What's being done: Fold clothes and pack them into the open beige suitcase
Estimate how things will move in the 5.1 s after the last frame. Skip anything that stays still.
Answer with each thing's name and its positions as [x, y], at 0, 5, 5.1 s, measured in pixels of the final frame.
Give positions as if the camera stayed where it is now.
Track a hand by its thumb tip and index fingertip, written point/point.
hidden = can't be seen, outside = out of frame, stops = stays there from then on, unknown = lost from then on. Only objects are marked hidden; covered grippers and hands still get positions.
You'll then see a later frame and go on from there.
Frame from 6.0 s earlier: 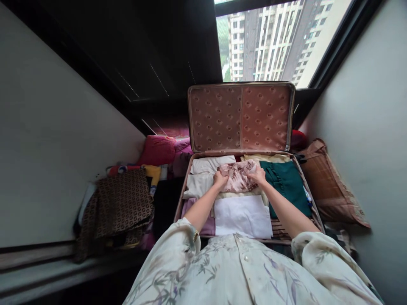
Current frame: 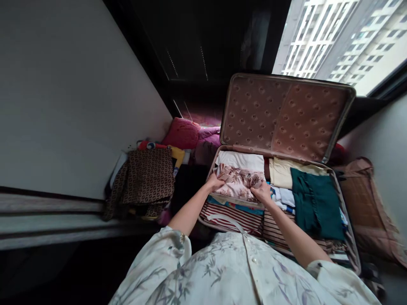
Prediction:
pink floral satin garment: [238, 182] [177, 200] [176, 200]
left hand: [226, 182]/[221, 171] [178, 213]/[179, 211] [178, 214]/[176, 212]
right hand: [252, 188]/[258, 184] [185, 185]/[185, 181] [185, 184]/[183, 180]

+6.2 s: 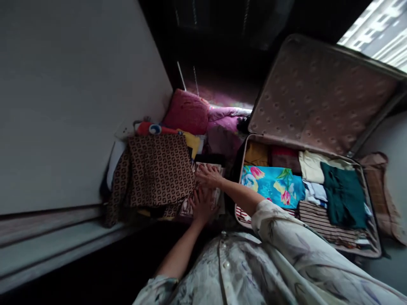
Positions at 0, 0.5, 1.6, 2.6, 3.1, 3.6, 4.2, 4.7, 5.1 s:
pink floral satin garment: [202, 191] [216, 182] [216, 182] hidden hidden hidden hidden hidden hidden
turquoise floral garment: [272, 185] [272, 185] [287, 190] [211, 197] [202, 187] [199, 184] stops
dark green garment: [343, 195] [343, 195] [343, 195] [343, 195] [343, 195] [343, 195] [343, 195] [392, 210] [385, 211]
left hand: [217, 204]/[209, 189] [241, 195]/[237, 182] [281, 189]/[278, 184] [203, 217]/[196, 200] [209, 204]/[202, 189] [214, 192]/[205, 183] [319, 216]/[318, 215] [328, 216]/[326, 216] [334, 221]/[331, 220]
right hand: [201, 185]/[196, 173] [289, 186]/[287, 180] [294, 215]/[283, 215] [227, 182]/[223, 169] [257, 193]/[255, 182] [355, 208]/[359, 205] [347, 206]/[354, 197] [348, 187]/[350, 183] unknown

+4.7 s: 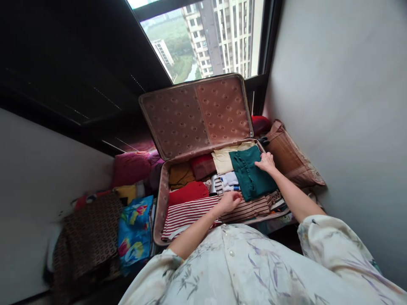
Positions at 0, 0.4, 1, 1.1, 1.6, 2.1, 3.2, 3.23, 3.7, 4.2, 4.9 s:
dark green garment: [252, 171] [251, 175] [249, 181] [248, 181] [239, 161] [233, 159] [203, 189] [197, 193] [186, 207] [185, 210] [183, 191]
pale yellow garment: [226, 158] [226, 158] [226, 158] [226, 158] [226, 158] hidden [215, 165] [210, 169] [201, 182] [194, 184] hidden
white shirt with blue characters: hidden hidden [241, 161] [241, 161] [241, 161] [241, 161] [241, 161] [241, 161] [238, 174] [211, 184] [167, 217]
left hand: [239, 200]/[242, 200] [245, 201]/[247, 201] [237, 172]/[244, 160] [236, 174]/[244, 169] [224, 155]/[223, 155] [223, 160]/[217, 158] [187, 195]/[185, 192] [187, 195]/[185, 192] [178, 217]/[176, 215] [176, 226]/[175, 218] [172, 219]/[174, 214]

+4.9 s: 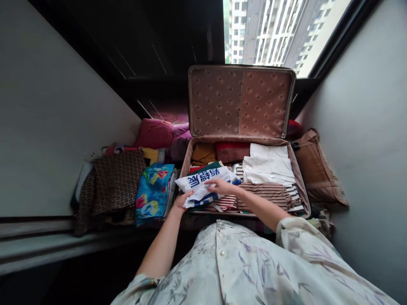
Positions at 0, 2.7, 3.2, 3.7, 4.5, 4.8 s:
white shirt with blue characters: [205, 184] [235, 174] hidden hidden [234, 181] [234, 183]
plain white folded shirt: [267, 169] [209, 171] hidden hidden [181, 186] [179, 188]
small white folded garment: [269, 152] [269, 152] [271, 151] [214, 180] [211, 190] [211, 190]
right hand: [213, 186]/[210, 177] [248, 162]/[258, 152] [265, 154]/[263, 154] [212, 198]/[207, 187] [262, 200]/[261, 191] [264, 200]/[255, 196]

